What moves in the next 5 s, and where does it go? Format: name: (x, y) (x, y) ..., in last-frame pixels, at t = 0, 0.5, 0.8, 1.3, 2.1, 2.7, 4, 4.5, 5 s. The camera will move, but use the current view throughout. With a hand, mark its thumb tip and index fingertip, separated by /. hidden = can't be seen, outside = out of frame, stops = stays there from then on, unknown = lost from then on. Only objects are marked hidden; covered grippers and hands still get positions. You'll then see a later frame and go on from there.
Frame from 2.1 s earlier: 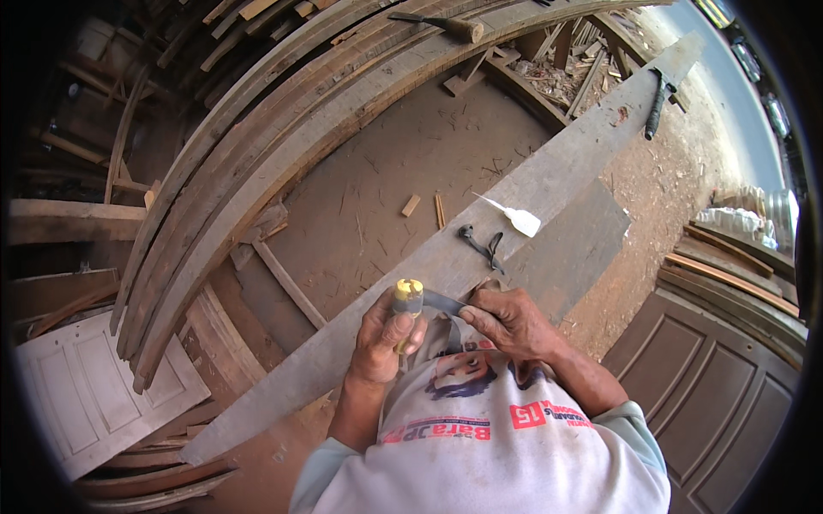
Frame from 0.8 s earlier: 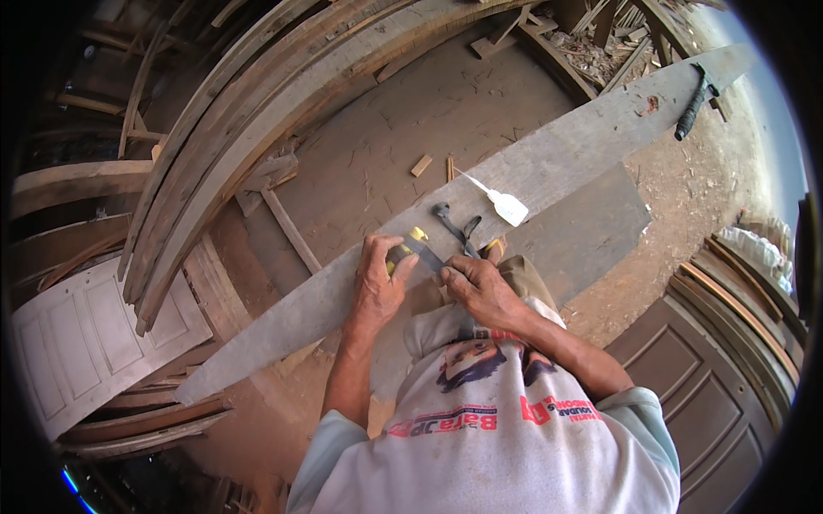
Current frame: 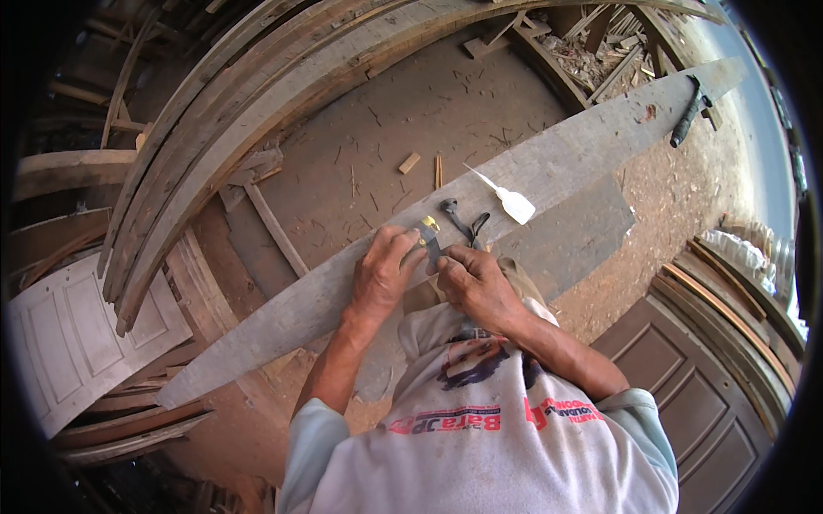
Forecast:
white glue bottle with thin nozzle: (516, 204) (516, 204) (516, 204) (516, 204) (512, 207) (517, 213) (510, 244) (501, 243) (491, 241)
right hand: (441, 259)/(439, 278) (427, 266)/(427, 280) (435, 276)/(437, 279) (485, 239)/(490, 212) (502, 224)/(507, 195) (513, 230)/(521, 201) (501, 255)/(505, 240) (491, 255)/(494, 237) (479, 259)/(481, 231)

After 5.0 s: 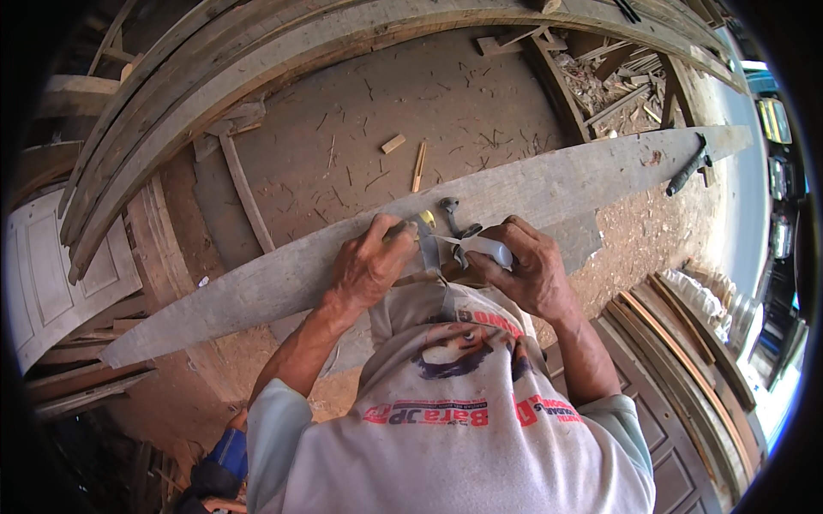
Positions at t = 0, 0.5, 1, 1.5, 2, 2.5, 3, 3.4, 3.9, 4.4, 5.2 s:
white glue bottle with thin nozzle: (489, 251) (487, 251) (485, 250) (513, 237) (539, 213) (539, 213) (539, 201) stops
wooden-handled chisel: (545, 4) (545, 4) (545, 4) (545, 4) (545, 4) (545, 4) (545, 4) (545, 4) (545, 4) outside (621, 185)
right hand: (472, 266)/(478, 238) (471, 266)/(480, 241) (471, 265)/(477, 243) (500, 247)/(505, 233) (531, 219)/(538, 202) (530, 223)/(536, 199) (541, 210)/(540, 185) (533, 211)/(539, 182) (558, 81)/(572, 59) outside (646, 126)/(666, 111)

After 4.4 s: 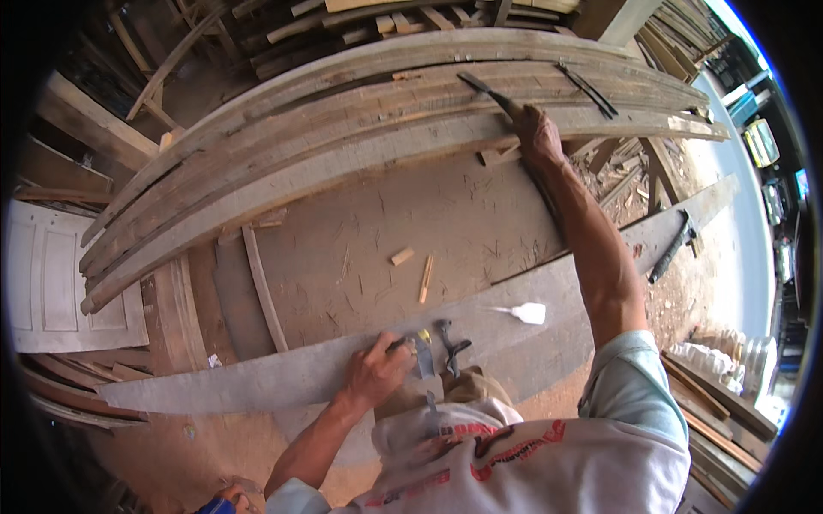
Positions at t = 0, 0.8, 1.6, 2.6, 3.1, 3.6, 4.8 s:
wooden-handled chisel: (503, 102) (557, 300) (515, 295) (498, 311) (495, 329) (598, 270) (491, 126)
right hand: (511, 121)/(523, 103) (592, 249)/(615, 225) (541, 254)/(565, 227) (498, 282)/(541, 259) (499, 290)/(539, 272) (656, 243)/(657, 233) (501, 168)/(514, 160)

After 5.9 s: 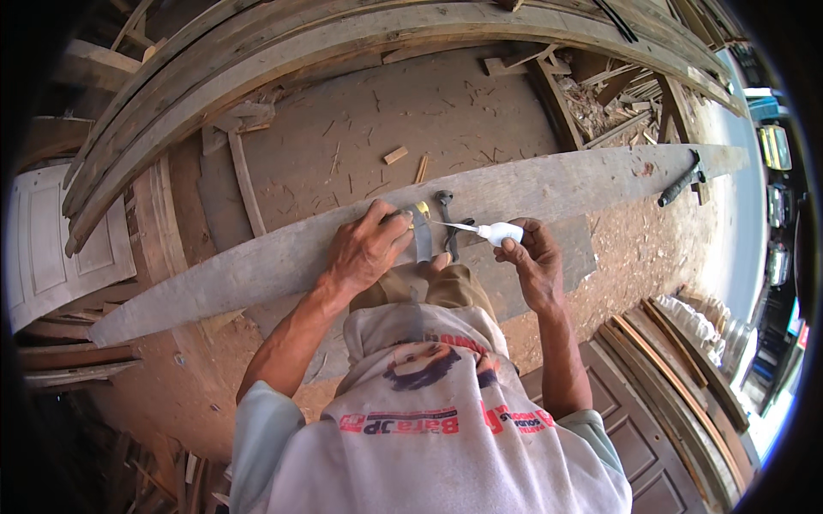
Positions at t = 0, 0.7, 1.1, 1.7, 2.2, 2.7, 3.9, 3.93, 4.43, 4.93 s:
white glue bottle with thin nozzle: (502, 234) (493, 230) (492, 223) (489, 217) (485, 216) (485, 216) (490, 217) (491, 217) (512, 215) (527, 210)
right hand: (506, 240)/(509, 227) (497, 236)/(500, 222) (495, 232)/(499, 216) (494, 227)/(496, 210) (491, 225)/(492, 207) (490, 224)/(493, 206) (491, 222)/(497, 209) (492, 223)/(498, 210) (523, 217)/(517, 209) (535, 211)/(534, 205)

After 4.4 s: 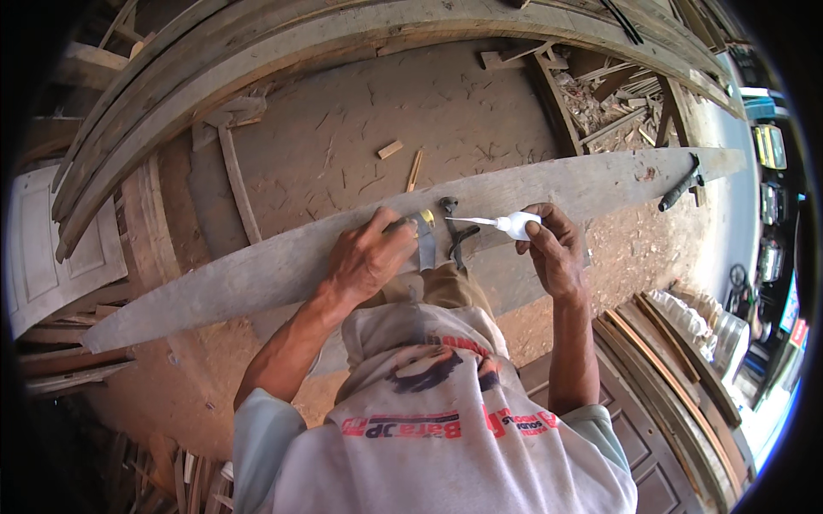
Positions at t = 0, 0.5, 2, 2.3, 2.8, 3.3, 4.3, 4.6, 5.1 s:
yellow rubber-wrapped tool handle: (414, 222) (410, 222) (402, 231) (399, 229) (397, 227) (398, 227) (414, 230) (410, 229) (401, 226)
white glue bottle with thin nozzle: (519, 225) (537, 217) (569, 198) (614, 184) (645, 200) (585, 210) (578, 190) stops
wooden-handled chisel: outside outside outside outside outside outside outside outside (674, 147)
right hand: (530, 225)/(522, 216) (540, 217)/(538, 211) (564, 218)/(562, 194) (586, 189)/(580, 178) (633, 213)/(605, 179) (567, 215)/(565, 209) (502, 3)/outside outside (678, 141)/(679, 132)

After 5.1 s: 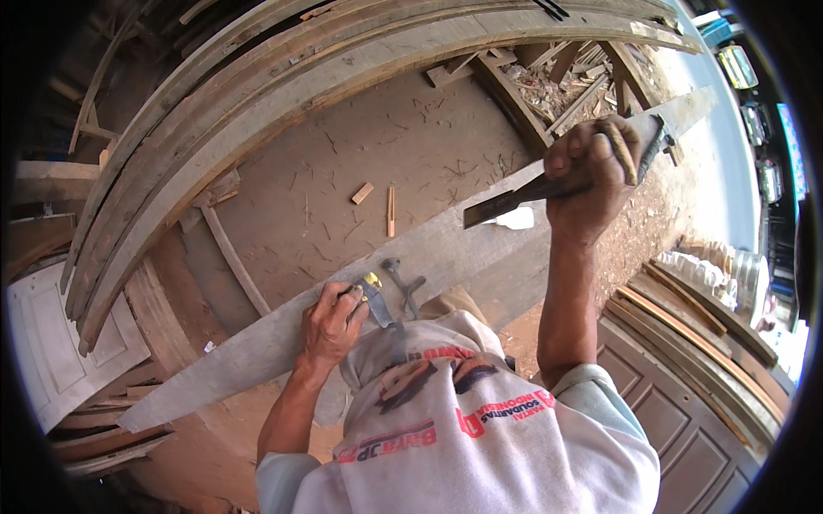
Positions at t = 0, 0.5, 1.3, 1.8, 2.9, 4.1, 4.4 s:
wooden-handled chisel: (547, 186) (521, 211) (499, 217) (530, 199) (589, 267) (637, 336) (596, 325)
right hand: (599, 135)/(605, 119) (569, 167)/(587, 144) (543, 178)/(565, 154) (482, 105)/(510, 94) (490, 151)/(518, 122) (488, 198)/(523, 171) (499, 174)/(531, 149)

